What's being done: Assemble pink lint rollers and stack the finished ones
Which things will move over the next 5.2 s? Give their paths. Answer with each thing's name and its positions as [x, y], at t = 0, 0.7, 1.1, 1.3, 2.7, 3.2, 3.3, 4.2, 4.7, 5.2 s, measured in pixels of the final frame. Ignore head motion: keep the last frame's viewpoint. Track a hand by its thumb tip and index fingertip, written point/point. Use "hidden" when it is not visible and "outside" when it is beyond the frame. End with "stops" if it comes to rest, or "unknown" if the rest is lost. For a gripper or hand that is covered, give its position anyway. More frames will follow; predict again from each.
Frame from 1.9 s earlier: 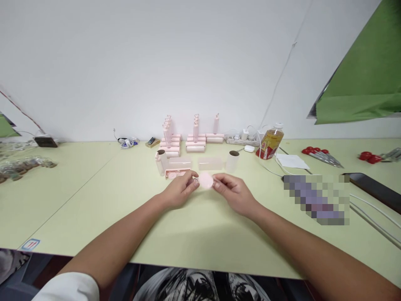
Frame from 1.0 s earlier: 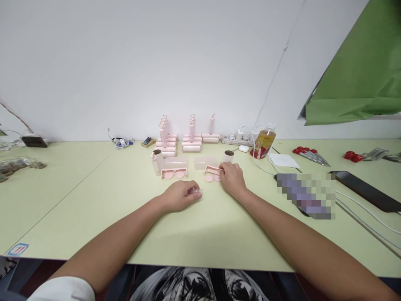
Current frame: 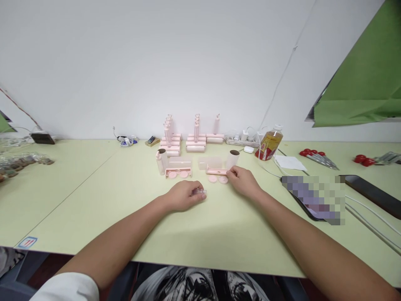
clear roller handle: [200, 192] [199, 186] [211, 186] [214, 182] [236, 163] stops
pink handle tip: hidden hidden hidden [200, 187] [205, 188] [204, 186] [211, 184] [232, 172] stops
left hand: [205, 196]/[202, 195] [203, 191]/[204, 187] [208, 194]/[203, 193] [207, 190]/[199, 196] [208, 192]/[209, 188] [207, 190]/[206, 184] [208, 193]/[211, 184] [206, 194]/[209, 192] [208, 196]/[210, 196] [208, 200]/[212, 200]
right hand: [229, 172]/[231, 178] [224, 172]/[225, 176] [215, 181]/[221, 184] [224, 172]/[226, 176] [232, 170]/[236, 171] [221, 173]/[224, 182] [211, 183]/[213, 192] [234, 172]/[237, 170] [242, 154]/[243, 154] [212, 126]/[217, 116]

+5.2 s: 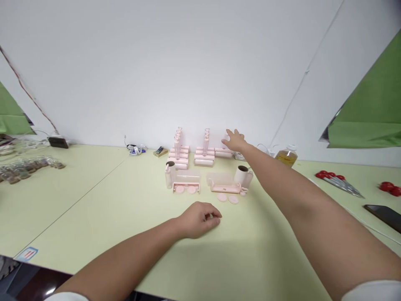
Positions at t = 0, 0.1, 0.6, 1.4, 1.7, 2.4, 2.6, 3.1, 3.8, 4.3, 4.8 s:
pink roller frame: [224, 150] [224, 150] [227, 149] [214, 185] [223, 193] [266, 180] [260, 183] [247, 188] [230, 206] [248, 215] [254, 217]
clear roller handle: [226, 142] [226, 142] [229, 140] [224, 168] [238, 174] [291, 176] [285, 176] [270, 180] [242, 227] [257, 240] [261, 242]
pink handle tip: hidden hidden hidden [236, 139] [250, 155] [309, 172] [301, 171] [285, 176] [256, 242] [273, 253] [273, 250]
clear roller cover: [224, 155] [224, 155] [226, 155] [212, 197] [219, 205] [203, 191] [211, 202] [212, 202] [209, 202] stops
white adhesive paper roll: hidden hidden hidden [211, 194] [218, 201] [251, 180] [245, 183] [233, 190] [216, 198] [231, 216] [233, 219]
round pink end cap: hidden hidden hidden hidden hidden [249, 160] [241, 164] [229, 171] hidden hidden [245, 213]
left hand: [218, 221]/[222, 221] [218, 222]/[222, 221] [219, 222]/[223, 222] [216, 201]/[205, 184] [219, 207]/[213, 190] [206, 195]/[197, 176] [208, 207]/[209, 192] [212, 203]/[211, 183] [218, 209]/[222, 187] [236, 233]/[231, 207] [236, 236]/[232, 211]
right hand: [221, 140]/[226, 131] [218, 140]/[224, 131] [218, 132]/[227, 125] [221, 161]/[228, 134] [238, 171]/[249, 152] [272, 170]/[264, 173] [264, 172]/[257, 176] [249, 179]/[243, 182] [240, 191]/[231, 185] [243, 225]/[246, 206] [246, 235]/[252, 211]

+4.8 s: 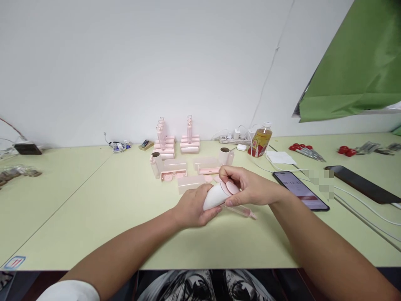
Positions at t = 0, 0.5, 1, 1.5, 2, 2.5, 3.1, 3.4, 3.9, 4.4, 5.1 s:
pink roller frame: [230, 189] [228, 187] [226, 198] stops
clear roller handle: [240, 210] [235, 211] [249, 201] stops
pink handle tip: [252, 215] [245, 217] [266, 210] stops
white adhesive paper roll: [216, 196] [207, 189] [199, 180] [202, 184] [201, 183] [199, 178] [203, 175] [208, 177] [214, 163] [213, 165] [202, 180]
round pink end cap: [226, 188] [213, 178] [209, 171] [220, 184] [220, 185] [217, 178] [222, 174] [226, 177] [220, 181] [220, 181] [210, 187]
round pink end cap: hidden hidden hidden [185, 182] [184, 182] [180, 178] [183, 176] [186, 178] [197, 189] [188, 201] [184, 198]
left hand: [220, 210]/[216, 189] [214, 201]/[206, 179] [203, 191]/[192, 178] [202, 189]/[187, 176] [201, 188]/[184, 176] [196, 181]/[181, 174] [196, 177]/[182, 174] [199, 182]/[186, 175] [202, 185]/[198, 190] [192, 206]/[182, 203] [195, 180]/[188, 166]
right hand: [226, 206]/[231, 185] [226, 202]/[231, 185] [225, 173]/[221, 174] [223, 171]/[221, 170] [216, 187]/[204, 177] [216, 178]/[207, 171] [220, 177]/[212, 168] [213, 181]/[208, 171] [213, 179]/[208, 174] [215, 179]/[209, 172] [208, 188]/[205, 185]

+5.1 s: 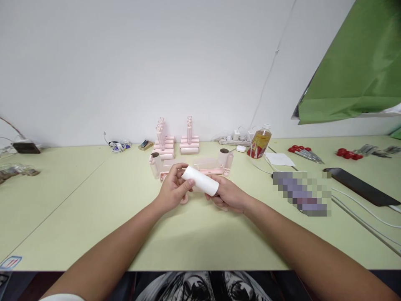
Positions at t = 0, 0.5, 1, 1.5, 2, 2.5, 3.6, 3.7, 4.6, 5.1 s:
pink roller frame: [224, 203] [224, 203] [224, 203] [224, 203] [227, 194] [206, 197] [196, 199] [194, 200] [195, 184] [198, 192]
clear roller handle: [248, 203] [248, 203] [248, 203] [249, 202] [250, 202] hidden [211, 199] [211, 199] [187, 231] [187, 237]
white adhesive paper roll: [201, 181] [170, 171] [169, 180] [171, 178] [170, 174] stops
round pink end cap: [209, 188] [203, 191] [199, 201] stops
left hand: [194, 181]/[188, 167] [172, 169]/[169, 159] [172, 177]/[170, 174] [176, 175]/[169, 175] [182, 177]/[178, 183] [205, 191]/[204, 203] [203, 197]/[208, 192] [200, 195]/[204, 192] [187, 183]/[187, 187] [191, 190]/[188, 196]
right hand: [207, 188]/[204, 186] [203, 192]/[198, 188] [201, 196]/[200, 200] [207, 194]/[200, 197] [240, 202]/[241, 200] [214, 200]/[210, 198] [205, 211]/[207, 206] [208, 208]/[213, 205] [190, 239]/[190, 227] [190, 248]/[191, 234]

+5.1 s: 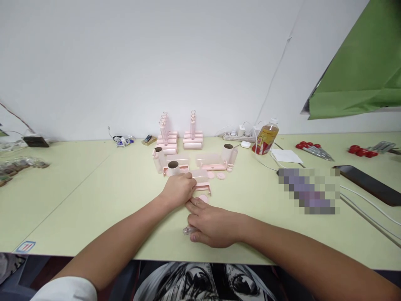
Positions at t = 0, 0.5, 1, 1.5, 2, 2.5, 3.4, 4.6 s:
clear roller handle: [189, 230] [189, 223] [203, 191] [197, 174] [208, 183] [216, 175] [230, 161] [221, 172]
pink handle tip: hidden hidden hidden [213, 176] [210, 188] [213, 187] [218, 187] [218, 187]
left hand: [194, 185]/[191, 191] [195, 188]/[195, 186] [202, 193]/[205, 189] [184, 167]/[183, 172] [210, 192]/[209, 186] [187, 172]/[189, 169] [198, 178]/[196, 172] [199, 186]/[202, 186]
right hand: [191, 240]/[193, 227] [192, 232]/[194, 222] [200, 197]/[202, 195] [212, 174]/[209, 175] [211, 178]/[211, 186] [221, 172]/[225, 175] [221, 166]/[231, 171] [227, 165]/[227, 170]

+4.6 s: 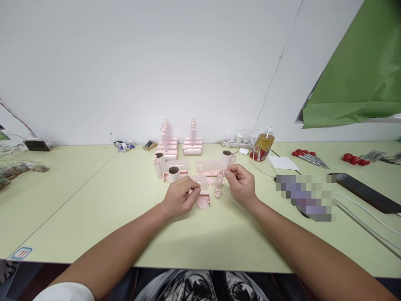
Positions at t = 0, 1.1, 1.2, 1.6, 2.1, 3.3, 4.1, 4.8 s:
white adhesive paper roll: [174, 174] [174, 174] [174, 174] [174, 174] [174, 174] [209, 172] [222, 184] [212, 188]
round pink end cap: [185, 203] [185, 203] [185, 203] [185, 203] [185, 203] [185, 203] [197, 200] [191, 178]

